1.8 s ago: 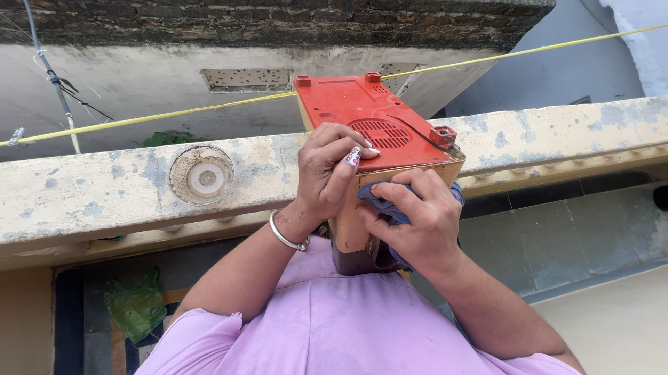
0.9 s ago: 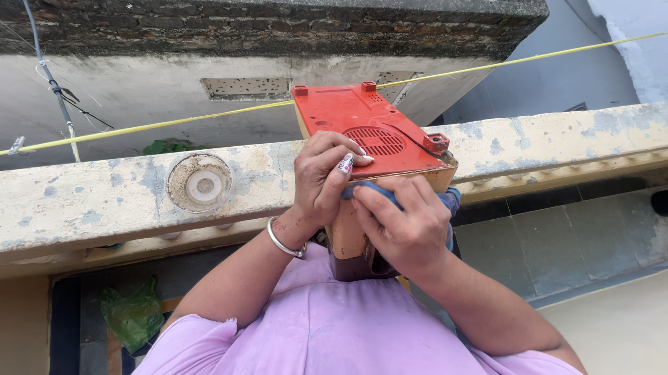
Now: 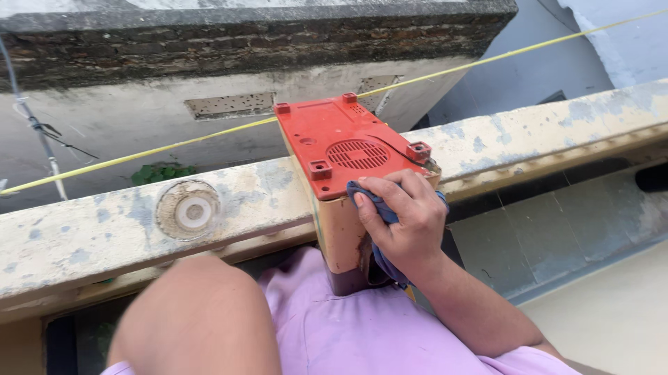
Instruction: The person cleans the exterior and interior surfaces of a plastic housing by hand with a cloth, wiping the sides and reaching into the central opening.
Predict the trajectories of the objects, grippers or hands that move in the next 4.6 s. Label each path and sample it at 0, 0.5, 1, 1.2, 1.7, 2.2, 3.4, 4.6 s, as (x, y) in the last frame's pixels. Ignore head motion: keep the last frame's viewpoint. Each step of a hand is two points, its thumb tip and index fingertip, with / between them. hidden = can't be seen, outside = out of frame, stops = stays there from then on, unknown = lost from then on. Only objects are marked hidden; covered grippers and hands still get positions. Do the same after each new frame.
left hand: (296, 231)/(297, 211) (306, 248)/(288, 221) (315, 245)/(280, 213) (327, 238)/(285, 204) (320, 223)/(263, 192) (308, 215)/(296, 205) (334, 213)/(330, 189) (288, 217)/(296, 211)
right hand: (359, 194)/(362, 180) (357, 195)/(361, 178) (358, 193)/(363, 178) (359, 194)/(362, 180) (361, 197)/(366, 182) (373, 194)/(378, 180) (366, 197)/(370, 184) (363, 200)/(369, 184)

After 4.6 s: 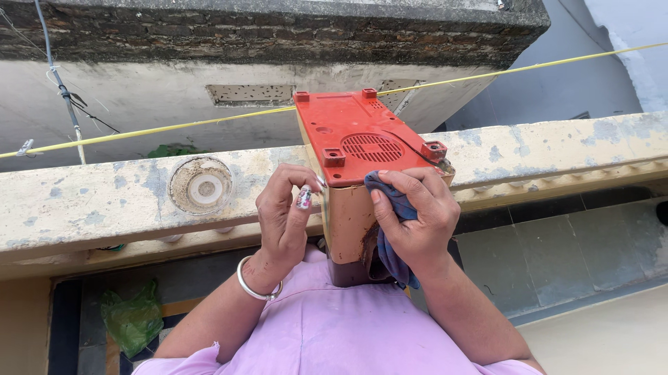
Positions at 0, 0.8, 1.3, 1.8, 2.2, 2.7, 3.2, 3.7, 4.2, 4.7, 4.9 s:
blue cloth: (394, 224) (393, 223) (393, 223) (393, 221) (420, 218) (471, 230) (462, 215) (458, 215) (449, 211) (453, 211) (447, 214)
left hand: (302, 200)/(310, 195) (343, 203)/(347, 182) (341, 204)/(353, 182) (343, 200)/(339, 175) (334, 188)/(335, 174) (299, 161)/(302, 174) (386, 134)/(392, 132) (342, 142)/(345, 120) (376, 177)/(375, 170) (389, 191)/(378, 169) (388, 191)/(376, 168)
right hand: (377, 190)/(385, 175) (375, 190)/(383, 174) (375, 189)/(382, 174) (374, 186)/(383, 172) (424, 185)/(438, 174) (508, 207)/(523, 203) (462, 189)/(476, 179) (451, 192)/(471, 181) (445, 184)/(448, 170) (437, 189)/(450, 172) (436, 186)/(445, 172)

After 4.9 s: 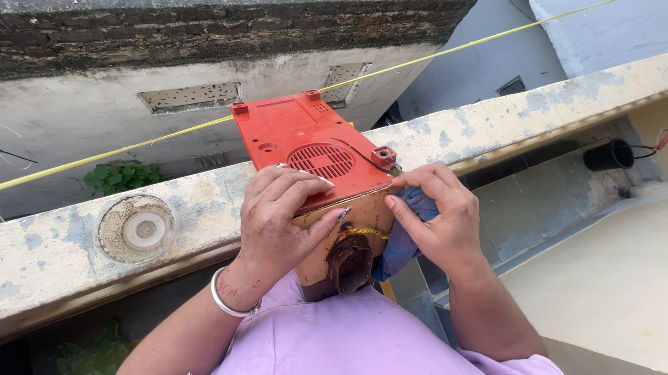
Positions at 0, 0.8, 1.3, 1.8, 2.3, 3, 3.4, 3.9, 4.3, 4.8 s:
blue cloth: (405, 227) (402, 231) (400, 234) (418, 240) (400, 229) (407, 213) (412, 197) (406, 186) (405, 177) (431, 197)
left hand: (342, 212)/(325, 190) (342, 212)/(325, 192) (341, 212)/(324, 192) (340, 214)/(325, 196) (309, 166)/(316, 145) (325, 227)/(349, 161) (325, 229)/(350, 162) (326, 230)/(352, 163) (325, 231)/(339, 159) (324, 232)/(339, 162)
right hand: (391, 199)/(398, 183) (389, 199)/(397, 186) (386, 199)/(392, 186) (418, 219)/(413, 191) (392, 211)/(403, 197) (412, 174)/(415, 167) (388, 167)/(378, 146) (396, 143)/(397, 138) (398, 176)/(382, 176) (437, 172)/(425, 162)

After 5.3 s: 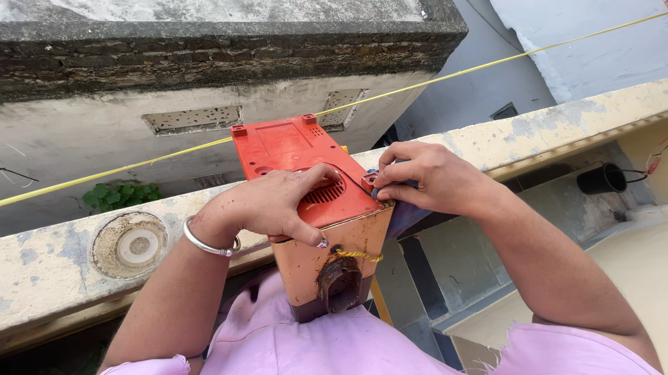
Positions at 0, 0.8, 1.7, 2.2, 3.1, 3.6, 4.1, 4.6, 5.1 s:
blue cloth: (399, 203) (411, 200) (395, 230) (396, 229) (398, 200) (392, 200) (431, 218) (394, 228) (394, 228)
left hand: (318, 248)/(333, 179) (314, 246)/(327, 184) (352, 235)/(370, 168) (350, 236)/(360, 177) (334, 247)/(325, 187) (336, 245)/(321, 189) (336, 258)/(323, 190) (369, 168)/(369, 165) (367, 184)/(379, 178)
right hand: (384, 205)/(378, 189) (405, 181)/(406, 171) (368, 238)/(393, 208) (369, 240)/(393, 215) (385, 188)/(377, 171) (379, 188)/(377, 176) (450, 212)/(442, 190) (372, 229)/(388, 197) (372, 233)/(389, 200)

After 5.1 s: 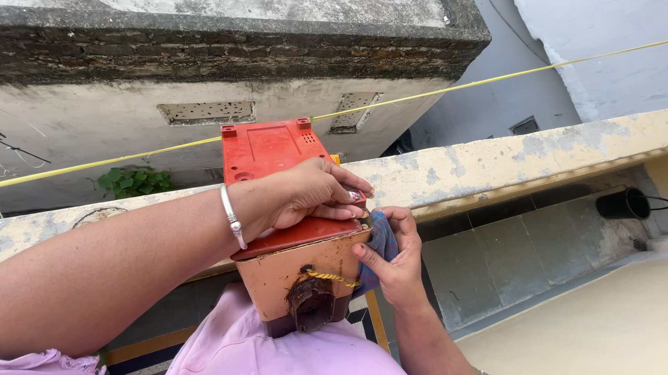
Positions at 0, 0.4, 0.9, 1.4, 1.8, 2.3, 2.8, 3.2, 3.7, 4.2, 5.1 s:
left hand: (355, 197)/(369, 191) (355, 197)/(368, 192) (355, 195)/(368, 191) (350, 197)/(369, 191) (341, 185)/(358, 184) (343, 193)/(350, 191) (341, 181)/(344, 171) (336, 181)/(349, 183) (343, 185)/(348, 182) (335, 160)/(349, 159) (342, 180)/(337, 169)

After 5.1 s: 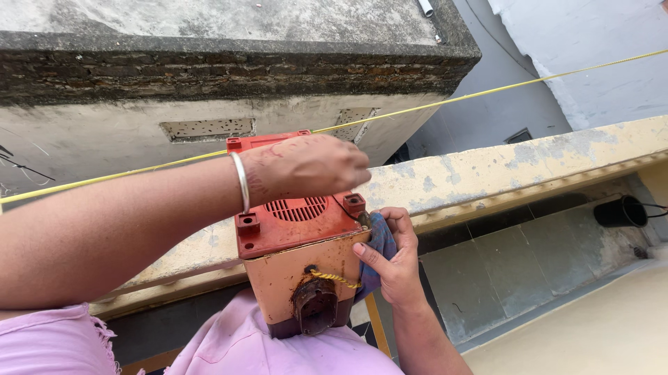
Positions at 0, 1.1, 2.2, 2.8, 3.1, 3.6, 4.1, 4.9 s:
blue cloth: (378, 247) (382, 247) (365, 256) (365, 258) (366, 282) (363, 258) (399, 300) (432, 301)
left hand: (345, 188)/(340, 177) (313, 272)/(324, 208) (307, 254)/(344, 191) (303, 256)/(346, 191) (304, 257)/(345, 192) (305, 252)/(343, 189) (310, 256)/(340, 189) (421, 307)/(424, 282)
right hand: (356, 247)/(374, 218) (376, 249)/(387, 221) (347, 259)/(354, 244) (347, 256)/(353, 248) (349, 292)/(346, 288) (349, 255)/(347, 249) (439, 270)/(429, 256) (454, 318)/(458, 279)

